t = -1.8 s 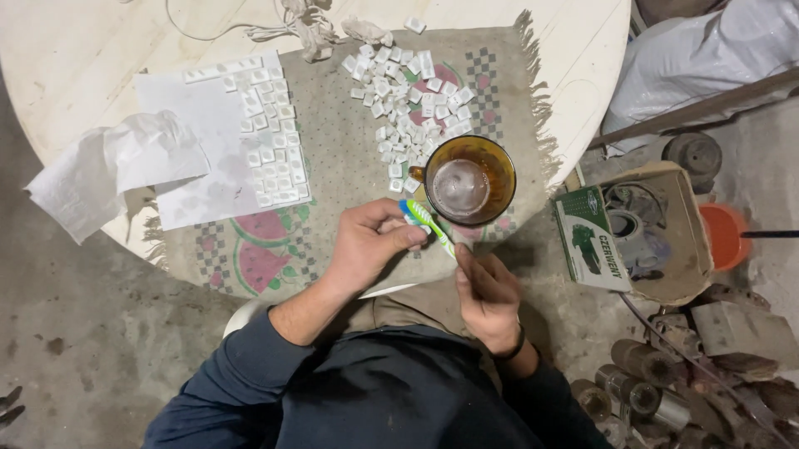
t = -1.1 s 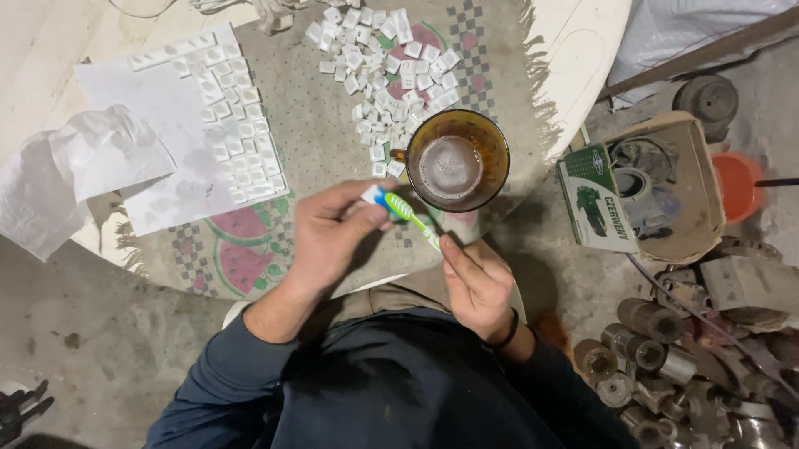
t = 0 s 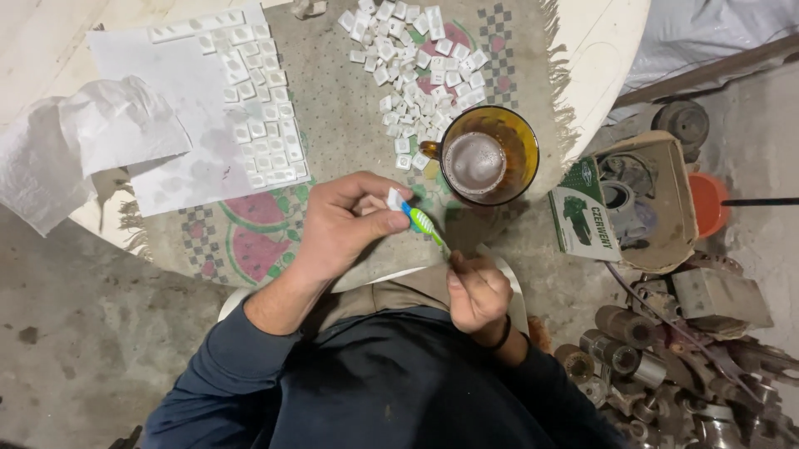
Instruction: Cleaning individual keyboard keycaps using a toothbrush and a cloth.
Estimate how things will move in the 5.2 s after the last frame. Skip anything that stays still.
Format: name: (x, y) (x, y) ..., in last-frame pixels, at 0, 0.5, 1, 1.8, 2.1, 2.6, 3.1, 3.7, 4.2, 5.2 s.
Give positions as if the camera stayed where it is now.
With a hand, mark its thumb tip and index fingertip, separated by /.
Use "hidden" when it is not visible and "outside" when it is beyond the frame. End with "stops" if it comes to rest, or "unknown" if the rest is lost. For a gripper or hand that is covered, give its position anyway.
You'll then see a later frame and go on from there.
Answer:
green and white toothbrush: (447, 251) (448, 250) (451, 255) (462, 264) (463, 262) (458, 265) (459, 264) (450, 266) (451, 252) (451, 260)
wide white keycap: (396, 200) (407, 219) (405, 229) (416, 219) (405, 216) (408, 218) (415, 240) (398, 218) (401, 216) (408, 222)
left hand: (405, 222)/(406, 199) (416, 236)/(413, 218) (420, 246)/(423, 223) (425, 235)/(428, 212) (405, 230)/(411, 206) (406, 231)/(414, 207) (427, 257)/(422, 230) (413, 239)/(411, 224) (415, 238)/(418, 199) (408, 242)/(411, 209)
right hand: (454, 267)/(454, 253) (453, 269)/(453, 253) (462, 275)/(461, 271) (464, 275)/(467, 263) (467, 274)/(470, 260) (459, 278)/(464, 269) (467, 280)/(465, 274) (463, 279)/(461, 268) (457, 269)/(457, 253) (467, 284)/(463, 259)

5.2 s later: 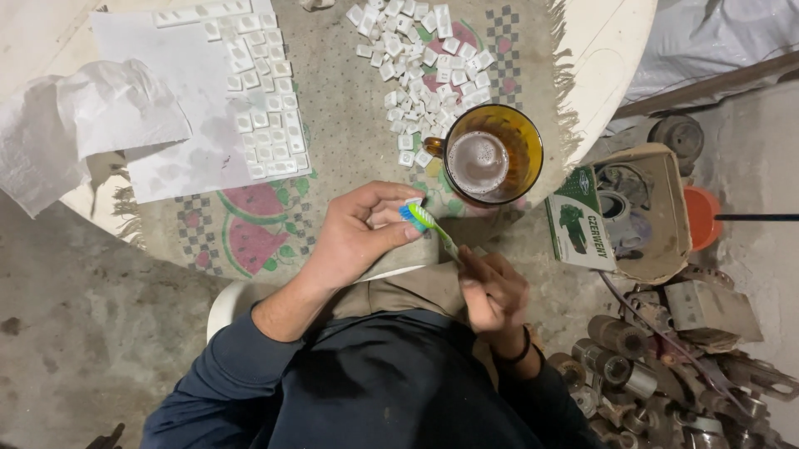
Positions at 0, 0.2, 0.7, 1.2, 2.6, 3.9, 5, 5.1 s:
green and white toothbrush: (453, 249) (452, 251) (449, 255) (421, 256) (415, 334) (426, 340) (417, 337) (405, 338)
wide white keycap: (413, 208) (414, 208) (396, 231) hidden hidden (329, 352) (343, 335) (347, 338)
left hand: (413, 228)/(416, 196) (404, 234)/(418, 201) (393, 241)/(411, 213) (378, 236)/(389, 208) (353, 336)/(365, 305) (321, 364)/(329, 331) (346, 348)/(351, 322) (355, 351)/(362, 327)
right hand: (468, 274)/(465, 248) (469, 276)/(464, 250) (458, 279)/(451, 251) (431, 276)/(428, 262) (421, 348)/(412, 355) (414, 363)/(422, 363) (421, 352)/(413, 353) (412, 355)/(408, 357)

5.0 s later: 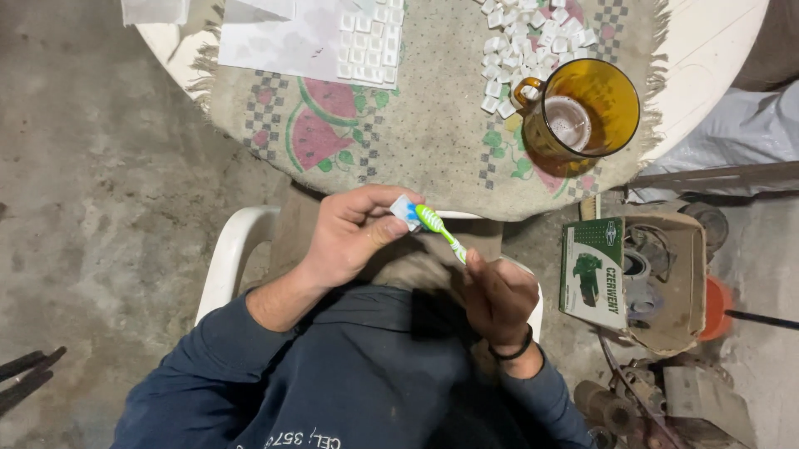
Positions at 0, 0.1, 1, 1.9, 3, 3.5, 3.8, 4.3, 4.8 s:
green and white toothbrush: (462, 254) (452, 249) (646, 150) stops
wide white keycap: (404, 211) (405, 218) (354, 169) (221, 185) (352, 194) (334, 254) (372, 265) hidden hidden
white paper towel: (162, 10) (162, 10) (162, 10) outside (269, 144) (323, 195) (329, 198) (337, 195) (365, 221)
left hand: (404, 223)/(415, 200) (410, 232)/(422, 211) (350, 178)/(358, 155) (219, 193)/(220, 174) (348, 204)/(345, 181) (329, 265)/(333, 249) (365, 270)/(372, 240) (385, 263)/(387, 215) (391, 286)/(401, 255)
right hand: (465, 267)/(467, 249) (456, 266)/(463, 247) (675, 185)/(684, 177) outside (390, 249)/(390, 227) (412, 257)/(398, 237) (443, 250)/(414, 227) (402, 265)/(395, 249) (427, 270)/(426, 257)

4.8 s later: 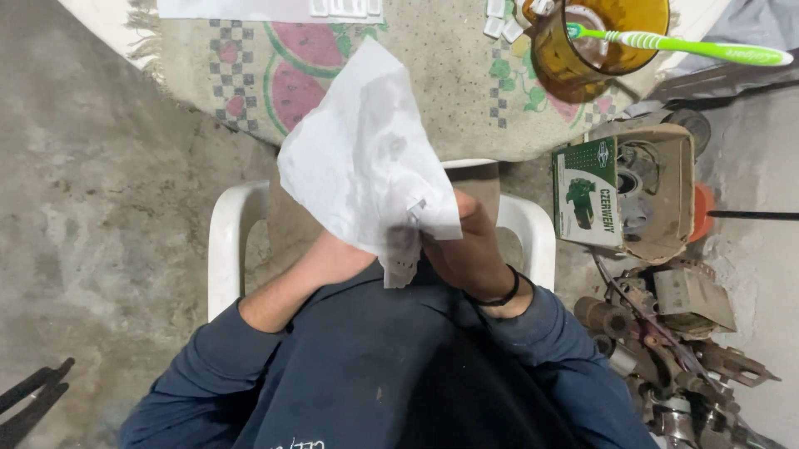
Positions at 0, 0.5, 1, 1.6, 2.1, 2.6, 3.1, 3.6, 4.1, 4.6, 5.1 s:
white paper towel: (371, 160) (375, 166) (381, 162) (379, 160) (378, 164) (378, 184) (391, 177) (382, 178) (386, 173) (400, 164) (429, 178)
left hand: (394, 237)/(401, 202) (401, 218)/(403, 188) (409, 203)/(403, 167) (417, 203)/(417, 159) (402, 205)/(405, 166) (406, 205)/(409, 172) (399, 215)/(398, 176) (394, 216)/(387, 165) (386, 206)/(372, 150) (405, 189)/(399, 140) (420, 220)/(426, 161)
right hand: (435, 214)/(432, 199) (438, 198)/(440, 181) (433, 206)/(431, 187) (433, 193)/(455, 178) (425, 213)/(444, 181) (446, 197)/(446, 184) (455, 192)/(462, 171) (442, 193)/(445, 180) (452, 188)/(463, 177) (476, 190)/(460, 154) (464, 178)/(466, 162)

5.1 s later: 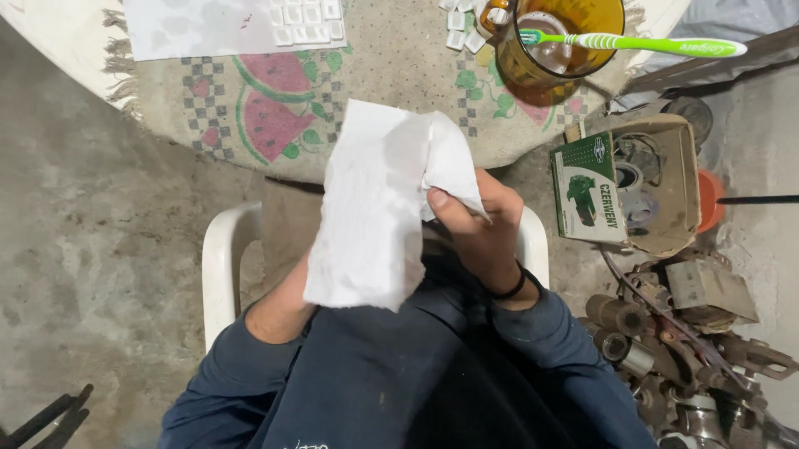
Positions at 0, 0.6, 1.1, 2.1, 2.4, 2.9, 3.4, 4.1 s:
white paper towel: (385, 200) (391, 185) (361, 182) (373, 215) stops
left hand: (398, 237)/(397, 181) (390, 218)/(389, 160) (384, 202)/(367, 155) (399, 226)/(401, 193) (397, 221)/(396, 185) (390, 235)/(390, 200) (399, 232)/(399, 202) (403, 217)/(402, 185)
right hand: (436, 193)/(438, 177) (439, 186)/(426, 183) (460, 211)/(437, 176) (427, 209)/(434, 206) (425, 204)/(433, 201) (412, 220)/(415, 211) (422, 213)/(430, 208) (413, 217)/(427, 208)

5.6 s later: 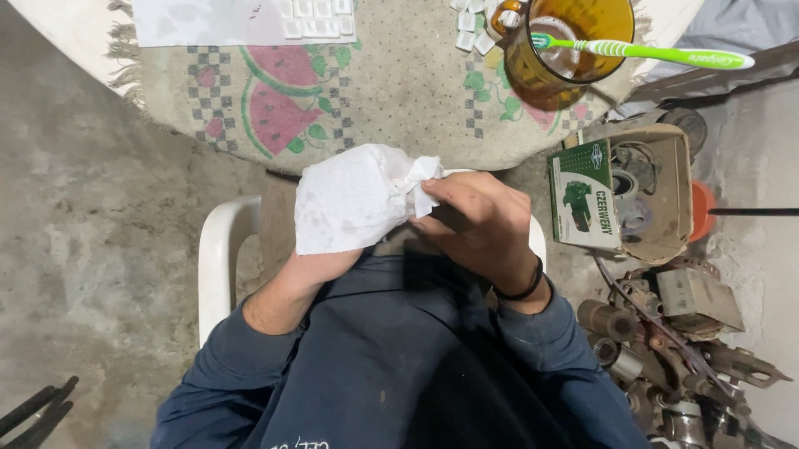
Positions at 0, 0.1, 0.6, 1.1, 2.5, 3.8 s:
wide white keycap: hidden hidden (508, 200) (380, 64) (284, 10) outside
white paper towel: (360, 197) (359, 198) (227, 154) (237, 212) (289, 227) outside
left hand: (404, 205)/(403, 171) (407, 205)/(405, 172) (254, 169)/(235, 112) (273, 230)/(280, 194) (308, 253)/(332, 234) outside
right hand: (412, 218)/(430, 182) (412, 216)/(434, 184) (540, 209)/(488, 190) (360, 84)/(366, 22) (267, 19)/outside (379, 223)/(369, 206)

